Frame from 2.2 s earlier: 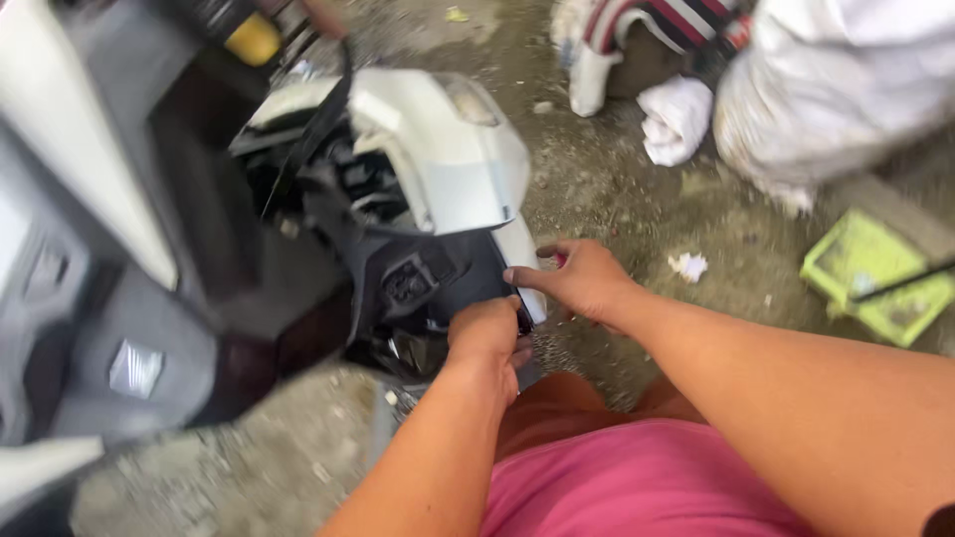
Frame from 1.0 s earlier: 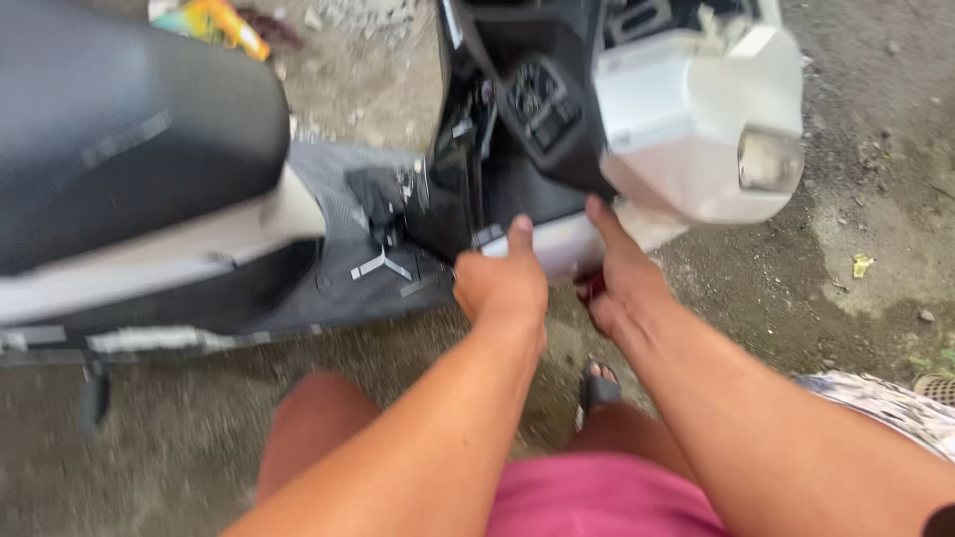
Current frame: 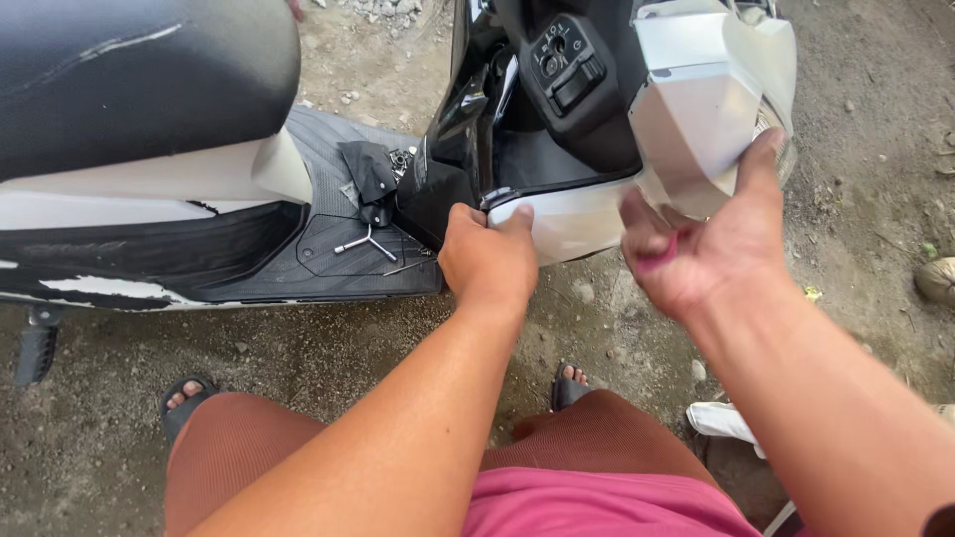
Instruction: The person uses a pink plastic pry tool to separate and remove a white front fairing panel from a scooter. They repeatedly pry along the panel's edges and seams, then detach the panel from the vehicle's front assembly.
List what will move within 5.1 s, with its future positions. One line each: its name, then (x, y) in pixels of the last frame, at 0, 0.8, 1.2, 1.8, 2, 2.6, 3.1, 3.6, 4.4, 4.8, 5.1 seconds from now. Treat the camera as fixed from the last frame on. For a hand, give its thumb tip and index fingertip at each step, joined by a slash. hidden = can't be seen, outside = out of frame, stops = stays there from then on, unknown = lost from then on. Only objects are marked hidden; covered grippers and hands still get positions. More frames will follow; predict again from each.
pink plastic pry tool: (657, 257) (674, 236) (645, 231) (602, 223) (590, 247) (607, 172) (610, 122) (603, 114) (603, 122) (596, 123) (588, 120)
white front fairing panel: (713, 104) (636, 88) (638, 74) (640, 58) (657, 70) (657, 70) (658, 124) (604, 95) (594, 92) (603, 112) (602, 101)
left hand: (529, 204)/(490, 223) (690, 97)/(601, 118) (677, 95)/(590, 114) (637, 96)/(581, 87) (617, 138)/(581, 127) (571, 173)/(580, 168) (600, 134)/(608, 122) (594, 109)/(605, 111) (591, 122)/(601, 113) (588, 116)/(590, 115) (582, 122)/(579, 120)
right hand: (786, 129)/(667, 156) (751, 117)/(625, 120) (718, 117)/(589, 106) (674, 138)/(565, 154) (619, 138)/(548, 152) (666, 179)/(773, 172) (662, 135)/(676, 157) (618, 143)/(645, 127) (608, 152)/(627, 126) (607, 159)/(621, 157) (599, 152)/(634, 132)

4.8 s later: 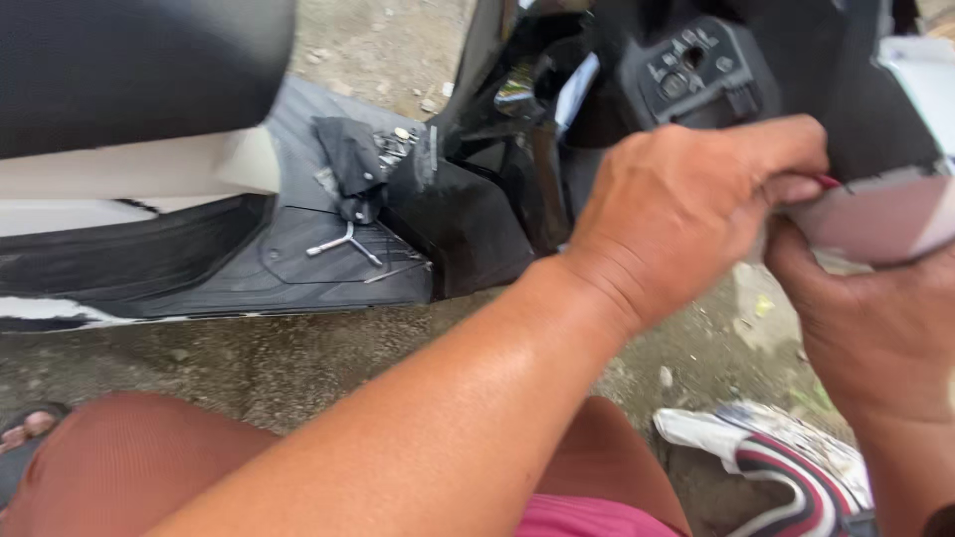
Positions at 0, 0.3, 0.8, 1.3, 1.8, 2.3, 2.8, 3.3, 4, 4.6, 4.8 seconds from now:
pink plastic pry tool: (824, 180) (819, 176) (891, 154) (829, 208) (814, 222) (875, 199) (900, 199) (908, 183) (908, 203) outside outside
white front fairing panel: (900, 179) (916, 166) (932, 175) outside outside outside outside outside outside outside outside
left hand: (812, 168)/(811, 166) (809, 180)/(796, 174) (882, 160)/(871, 147) (819, 212)/(780, 214) (787, 235)/(751, 225) (848, 222)/(802, 231) (855, 216)/(836, 204) (942, 198)/(883, 196) (907, 226)/(867, 206) outside/(861, 267) outside/(855, 261)
right hand: (776, 216)/(803, 214) (778, 209)/(843, 184) (806, 205)/(831, 200) (823, 238)/outside (812, 250)/outside (825, 241)/outside (818, 238)/outside (838, 222)/outside (833, 243)/outside outside/(912, 269) outside/(937, 224)

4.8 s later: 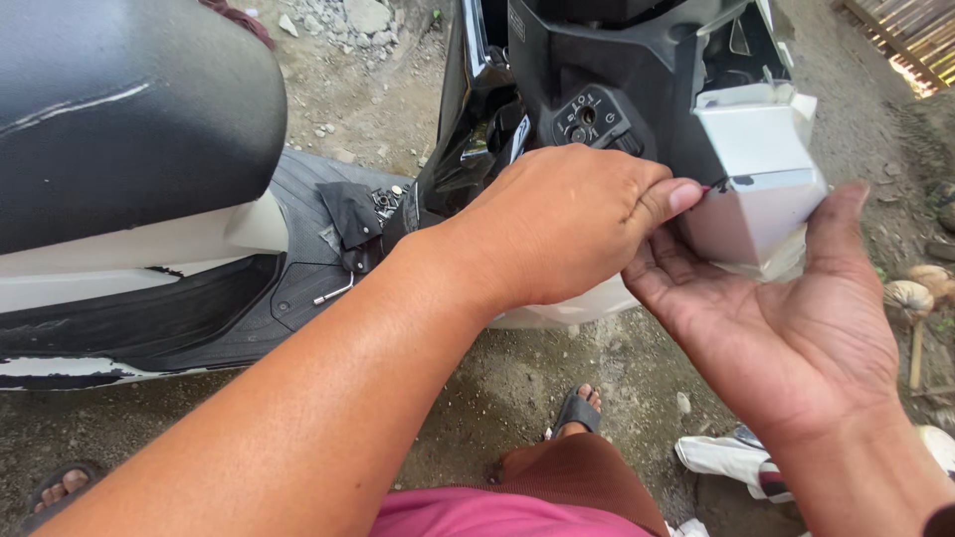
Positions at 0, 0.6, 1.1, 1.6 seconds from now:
pink plastic pry tool: (704, 188) (678, 172) (697, 173) (670, 165)
white front fairing panel: (758, 179) (741, 168) (736, 165) (729, 160)
left hand: (688, 196)/(646, 224) (676, 184)/(639, 187) (709, 163)/(666, 205) (663, 179)/(634, 186)
right hand: (876, 186)/(705, 189) (819, 139)/(681, 167) (796, 132)/(681, 172) (793, 124)/(664, 183)

